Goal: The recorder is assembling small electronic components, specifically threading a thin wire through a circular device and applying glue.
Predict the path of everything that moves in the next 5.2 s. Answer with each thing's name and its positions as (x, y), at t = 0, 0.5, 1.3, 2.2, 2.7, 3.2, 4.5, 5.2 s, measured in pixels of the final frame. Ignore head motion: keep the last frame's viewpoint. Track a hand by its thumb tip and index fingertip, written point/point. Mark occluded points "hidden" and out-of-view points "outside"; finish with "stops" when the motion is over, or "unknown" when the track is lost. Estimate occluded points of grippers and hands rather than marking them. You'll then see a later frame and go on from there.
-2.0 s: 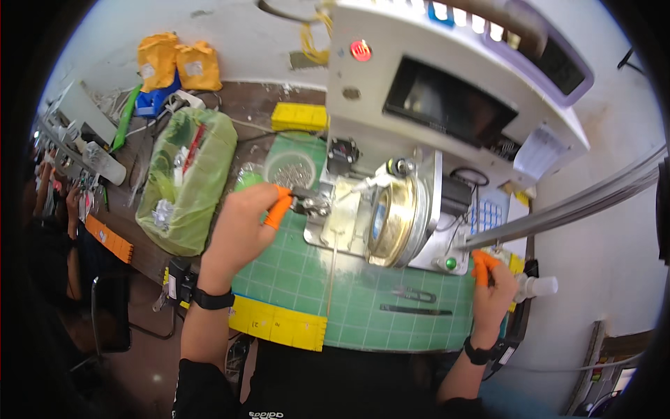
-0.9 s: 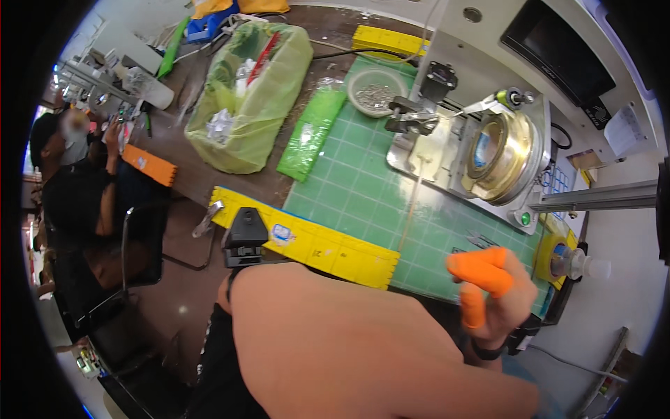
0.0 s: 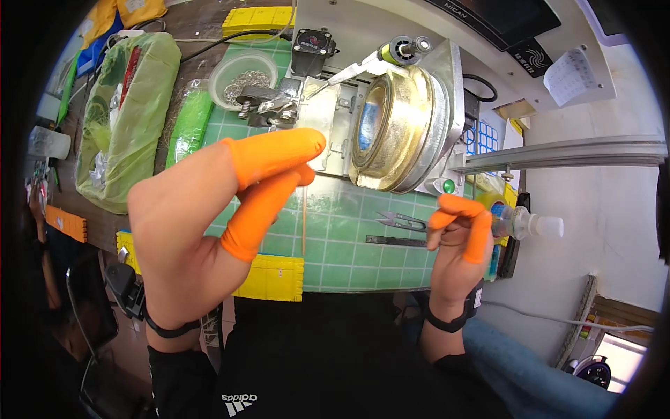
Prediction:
left hand: (275, 182)/(309, 137) (315, 169)/(346, 109) (262, 142)/(272, 119) (218, 121)/(219, 99) (188, 113)/(188, 93) (148, 130)/(151, 102) (214, 122)/(214, 74) (221, 154)/(220, 123)
right hand: (485, 218)/(441, 204) (478, 194)/(440, 180) (460, 145)/(437, 138) (464, 143)/(447, 137) (486, 147)/(458, 139) (496, 173)/(519, 143) (535, 191)/(530, 180) (540, 200)/(549, 184)

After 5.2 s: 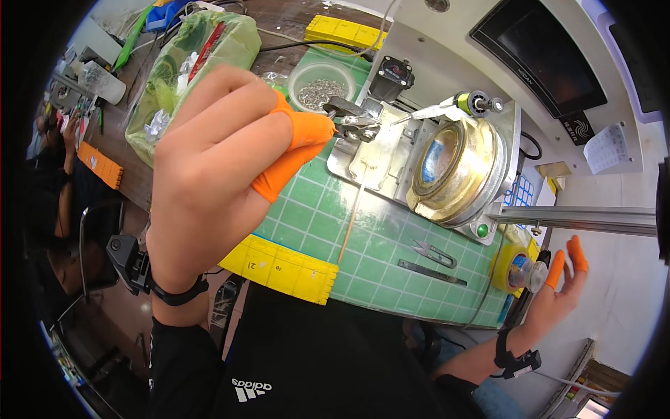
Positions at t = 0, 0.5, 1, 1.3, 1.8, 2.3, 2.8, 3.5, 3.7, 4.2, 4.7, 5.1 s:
left hand: (306, 149)/(318, 122) (294, 128)/(306, 103) (297, 109)/(324, 86) (293, 111)/(317, 87) (309, 117)/(316, 101) (286, 106)/(305, 79) (291, 109)/(309, 85) (301, 112)/(310, 92) (309, 104)/(324, 87) (475, 77)/(482, 83) (390, 114)/(409, 108) (349, 145)/(349, 129)
right hand: (559, 257)/(570, 243) (444, 234)/(471, 179) (503, 201)/(506, 195) (503, 199)/(508, 196) (503, 203)/(507, 199) (537, 240)/(546, 233) (516, 237)/(521, 236) (311, 253)/(335, 190) (365, 174)/(391, 134) (387, 141)/(388, 133) (400, 122)/(399, 106) (385, 148)/(388, 135)

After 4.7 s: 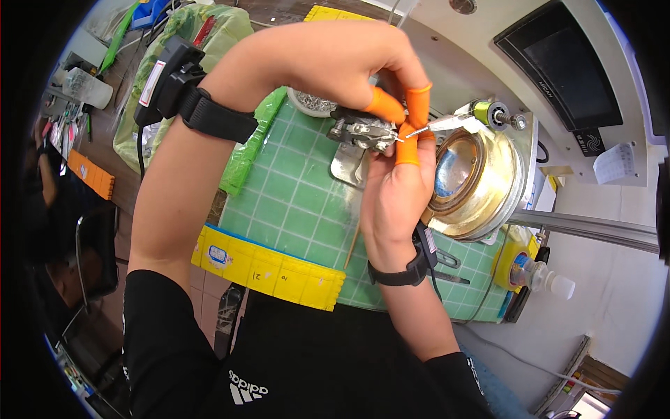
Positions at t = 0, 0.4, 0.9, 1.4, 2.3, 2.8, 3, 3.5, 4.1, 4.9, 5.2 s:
thin wooden glue stick: (351, 249) (351, 249) (351, 249) (351, 249) (376, 205) (389, 186) (406, 219) (428, 219) (361, 225) stops
left hand: (402, 122)/(422, 114) (362, 159)/(363, 143) (326, 293)/(290, 247) (399, 117)/(406, 104) (346, 251)/(352, 244) (339, 237)/(345, 231) (336, 240)/(341, 231) (335, 244)/(347, 235) (330, 241)/(341, 232) (359, 98)/(355, 91) (362, 113)/(360, 107)
right hand: (410, 127)/(409, 109) (395, 156)/(398, 141) (402, 142)/(402, 135) (403, 119)/(402, 106) (373, 233)/(373, 212) (385, 209)/(396, 177) (399, 254)/(407, 227) (416, 281)/(428, 241) (405, 269)/(432, 234) (513, 258)/(519, 240) (508, 256)/(502, 249)

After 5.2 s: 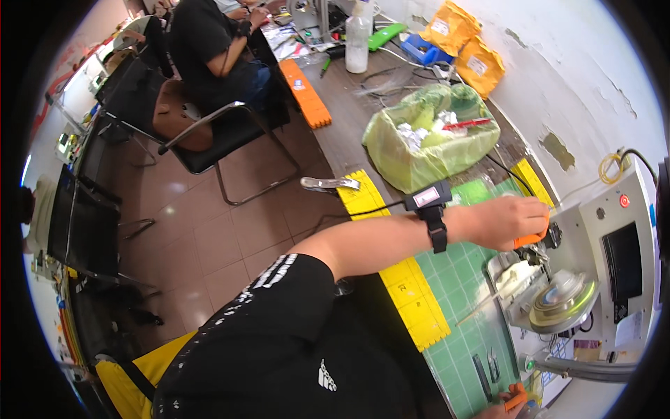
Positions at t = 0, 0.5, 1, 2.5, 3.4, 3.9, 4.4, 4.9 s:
left hand: (531, 241)/(535, 237) (532, 237)/(534, 233) (522, 234)/(533, 232) (513, 201)/(520, 201) (511, 199)/(519, 199) (510, 198)/(517, 198) (511, 200)/(519, 199) (510, 204)/(518, 203)

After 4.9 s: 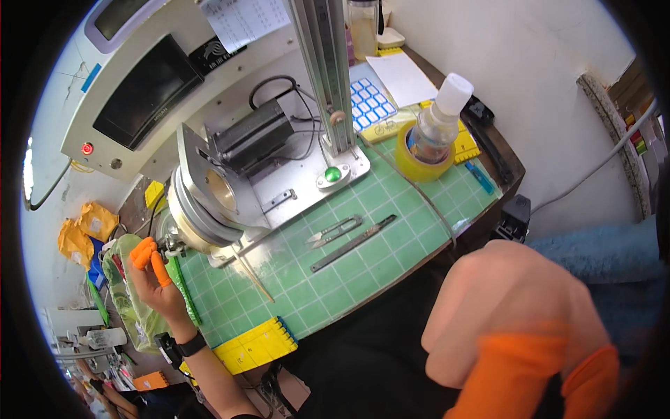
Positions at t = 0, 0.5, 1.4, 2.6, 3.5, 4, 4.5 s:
metal thread snips: (335, 231) (335, 231) (335, 231) (319, 300) (193, 237) (204, 239) (241, 331)
left hand: (155, 255)/(152, 246) (156, 249)/(153, 241) (171, 248)/(163, 245) (172, 243)/(174, 241) (168, 243)/(172, 238) (170, 246)/(174, 240) (157, 243)/(158, 233)
right hand: outside/(459, 414) (445, 408)/(431, 399) (360, 226)/(351, 211) (335, 290)/(323, 282) (215, 220)/(188, 248) (217, 225)/(190, 244) (247, 340)/(247, 335)

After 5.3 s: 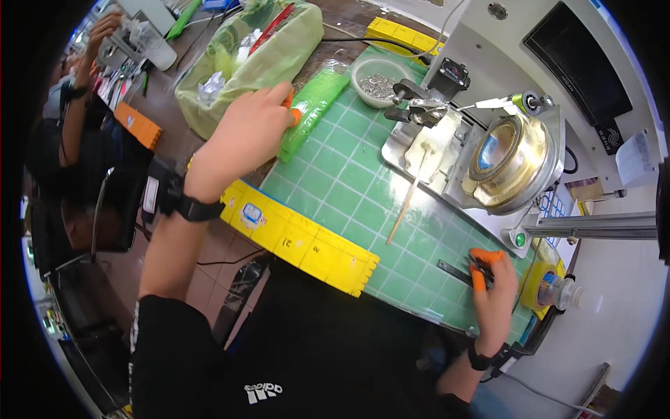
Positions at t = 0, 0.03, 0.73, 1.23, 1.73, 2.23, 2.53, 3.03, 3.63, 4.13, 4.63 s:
metal thread snips: (483, 268) (484, 268) (479, 282) (464, 271) (484, 278) stops
left hand: (279, 126)/(290, 118) (279, 126)/(289, 117) (277, 162)/(289, 92) (342, 223)/(375, 140) (402, 121)/(442, 80) (400, 120)/(446, 90) (400, 114)/(447, 94) (420, 128)/(432, 118) (441, 128)/(443, 110) (420, 139)/(428, 131) (430, 132)/(435, 121)
right hand: (477, 270)/(479, 254) (478, 271)/(480, 255) (464, 278)/(469, 262) (453, 294)/(457, 279) (407, 250)/(422, 201) (455, 127)/(454, 121) (455, 127)/(453, 118) (456, 125)/(456, 118) (449, 132)/(451, 122) (425, 204)/(393, 195) (592, 320)/(599, 311)

